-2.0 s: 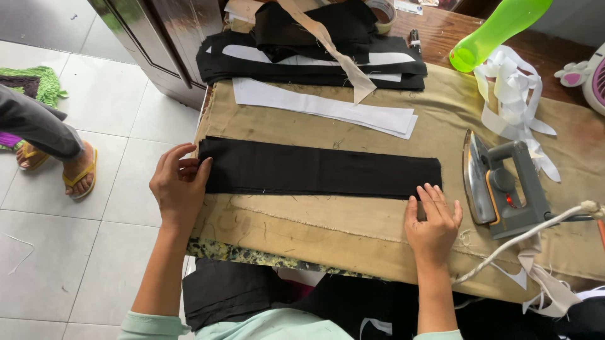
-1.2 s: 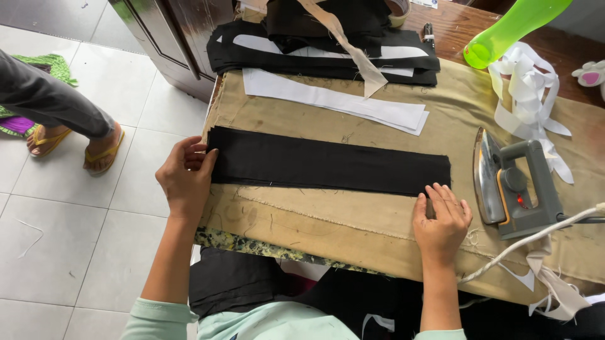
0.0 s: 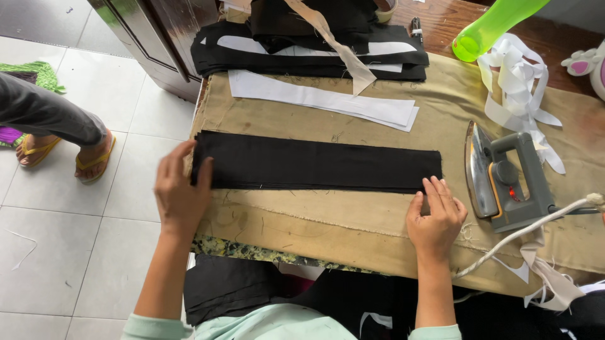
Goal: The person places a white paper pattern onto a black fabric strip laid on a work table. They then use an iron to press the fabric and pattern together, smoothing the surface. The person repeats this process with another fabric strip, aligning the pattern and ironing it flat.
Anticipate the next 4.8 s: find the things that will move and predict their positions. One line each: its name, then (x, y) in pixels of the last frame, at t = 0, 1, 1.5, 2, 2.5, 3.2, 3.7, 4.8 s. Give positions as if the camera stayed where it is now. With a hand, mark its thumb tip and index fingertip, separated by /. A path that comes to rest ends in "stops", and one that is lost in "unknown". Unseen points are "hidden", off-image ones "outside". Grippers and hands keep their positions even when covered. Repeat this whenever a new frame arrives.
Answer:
white paper collar pattern: (321, 98) (321, 98) (311, 98) (356, 176) (325, 167) stops
left hand: (208, 158)/(195, 141) (212, 183)/(191, 166) (219, 183)/(195, 159) (270, 189)/(267, 184) (242, 158)/(244, 148) (285, 197)/(270, 166) (279, 197)/(257, 168) (176, 268)/(160, 272)
right hand: (421, 195)/(422, 180) (393, 108)/(417, 106) (371, 89)/(377, 85) (451, 157)/(468, 152) (414, 159)/(423, 160) (421, 170)/(444, 157) (427, 191)/(416, 174) (419, 186)/(414, 173)

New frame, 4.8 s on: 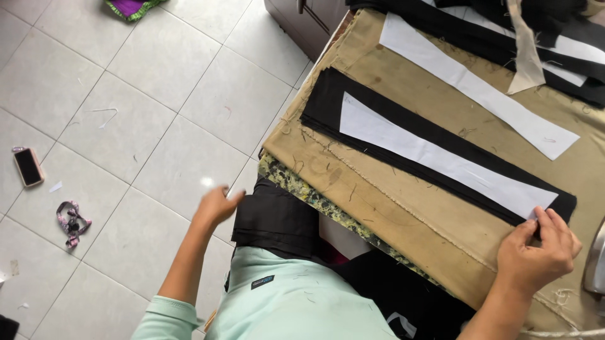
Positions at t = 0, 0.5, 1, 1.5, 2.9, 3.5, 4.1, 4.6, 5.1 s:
white paper collar pattern: (440, 162) (436, 158) (480, 112) hidden (538, 89) stops
black fabric strip: (437, 138) (437, 138) (437, 138) (437, 138) (427, 159) (428, 153) (461, 174) (486, 285) (425, 236)
left hand: (244, 191)/(227, 187) (242, 216)/(232, 220) (241, 199)/(243, 216) (241, 210)/(237, 224) (331, 94)/(321, 112) (327, 98)/(322, 91) (387, 170)/(396, 103) (351, 205)/(351, 184) (311, 141)/(314, 125)
right hand: (536, 225)/(539, 208) (522, 194)/(560, 192) (592, 115)/outside unknown

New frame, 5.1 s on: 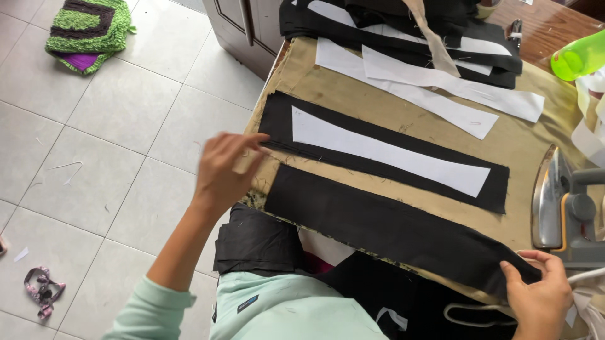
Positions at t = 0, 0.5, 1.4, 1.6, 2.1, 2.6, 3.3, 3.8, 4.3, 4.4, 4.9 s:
black fabric strip: (392, 227) (391, 222) (393, 222) (394, 220) (404, 239) (404, 239) (404, 239) hidden hidden hidden hidden
black fabric strip with a white thread: hidden (257, 246) (255, 245) (254, 241) (272, 258) (341, 254) (362, 216) (418, 234) (417, 231) (415, 233) (410, 230)
creased black fabric strip: hidden hidden hidden hidden hidden hidden hidden (336, 214) (352, 208) stops
left hand: (264, 157)/(264, 142) (226, 238)/(217, 239) (228, 232)/(220, 231) (220, 226)/(219, 221) (267, 266)/(277, 264) (305, 212)/(308, 204) (396, 303)/(394, 215) (311, 199)/(314, 182) (325, 204)/(289, 144) (327, 210)/(302, 148) (321, 203)/(307, 178)
right hand: (506, 263)/(524, 257) (489, 243)/(516, 234) (519, 240)/(522, 240) (524, 239)/(526, 242) (438, 253)/(451, 235) (387, 295)/(391, 285) (390, 234)/(389, 225) (509, 250)/(506, 248) (536, 256)/(549, 259) (533, 258)/(547, 260) (372, 235)/(394, 215)

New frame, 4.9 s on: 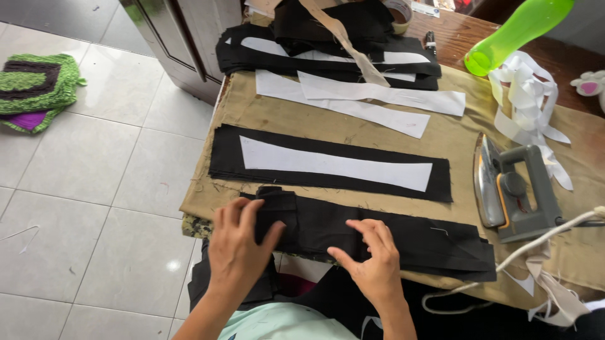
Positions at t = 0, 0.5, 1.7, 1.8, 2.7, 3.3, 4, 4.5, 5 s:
black fabric strip with a white thread: (364, 236) (361, 230) (346, 231) stops
creased black fabric strip: (310, 225) (304, 222) (309, 228) (310, 228) (310, 239) (287, 303) (332, 166) stops
left hand: (279, 227)/(261, 205) (244, 226)/(243, 227) (271, 223)/(277, 234) (275, 226)/(283, 236) (298, 248)/(302, 258) (170, 290)/(176, 276) (230, 148)/(228, 146) (221, 147)/(216, 144) (216, 148)/(209, 141)
right hand: (333, 249)/(350, 224) (337, 244)/(342, 239) (354, 238)/(359, 230) (349, 243)/(353, 234) (316, 275)/(326, 246) (402, 335)/(417, 303) (420, 186)/(431, 170) (448, 167)/(458, 157) (452, 162)/(463, 153)

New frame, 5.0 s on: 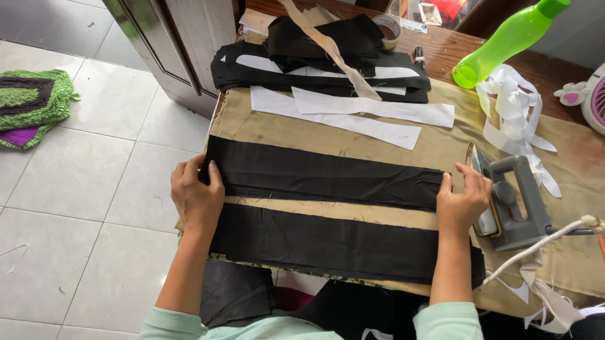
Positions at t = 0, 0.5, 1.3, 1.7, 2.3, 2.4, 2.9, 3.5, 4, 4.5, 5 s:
white paper collar pattern: (373, 108) (373, 108) (373, 108) (368, 106) (369, 108) (371, 105) (330, 164) (330, 210) (330, 178) stops
creased black fabric strip: (326, 177) (326, 177) (326, 178) (326, 177) (330, 176) (329, 174) (328, 191) stops
left hand: (212, 165)/(205, 158) (210, 166)/(201, 153) (208, 168)/(196, 152) (202, 166)/(194, 148) (200, 164)/(202, 152) (199, 164)/(203, 153) (304, 239)/(324, 220) (249, 196)/(253, 206) (253, 170)/(235, 156) (244, 170)/(231, 159) (244, 170)/(230, 159)
right hand: (445, 175)/(455, 167) (415, 190)/(427, 182) (410, 197)/(427, 185) (417, 117)/(424, 101) (413, 119)/(425, 109) (415, 117)/(431, 110) (345, 219)/(350, 212) (432, 236)/(442, 211) (414, 188)/(443, 174) stops

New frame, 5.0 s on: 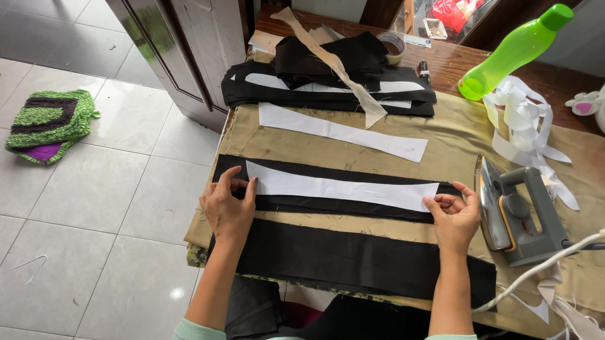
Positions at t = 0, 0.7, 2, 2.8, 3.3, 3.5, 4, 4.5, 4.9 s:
grey electric iron: (520, 212) (520, 212) (520, 212) (520, 212) (520, 212) (520, 212) (520, 212) (523, 207) (446, 194)
left hand: (252, 180)/(239, 169) (310, 228)/(301, 192) stops
right hand: (424, 198)/(455, 183) (394, 226)/(409, 203) (435, 237)/(424, 208) (434, 240)/(421, 212) (434, 240)/(421, 213) (434, 239)/(421, 212) (500, 197)/(512, 187) (506, 165)/(535, 185) (420, 173)/(443, 184)

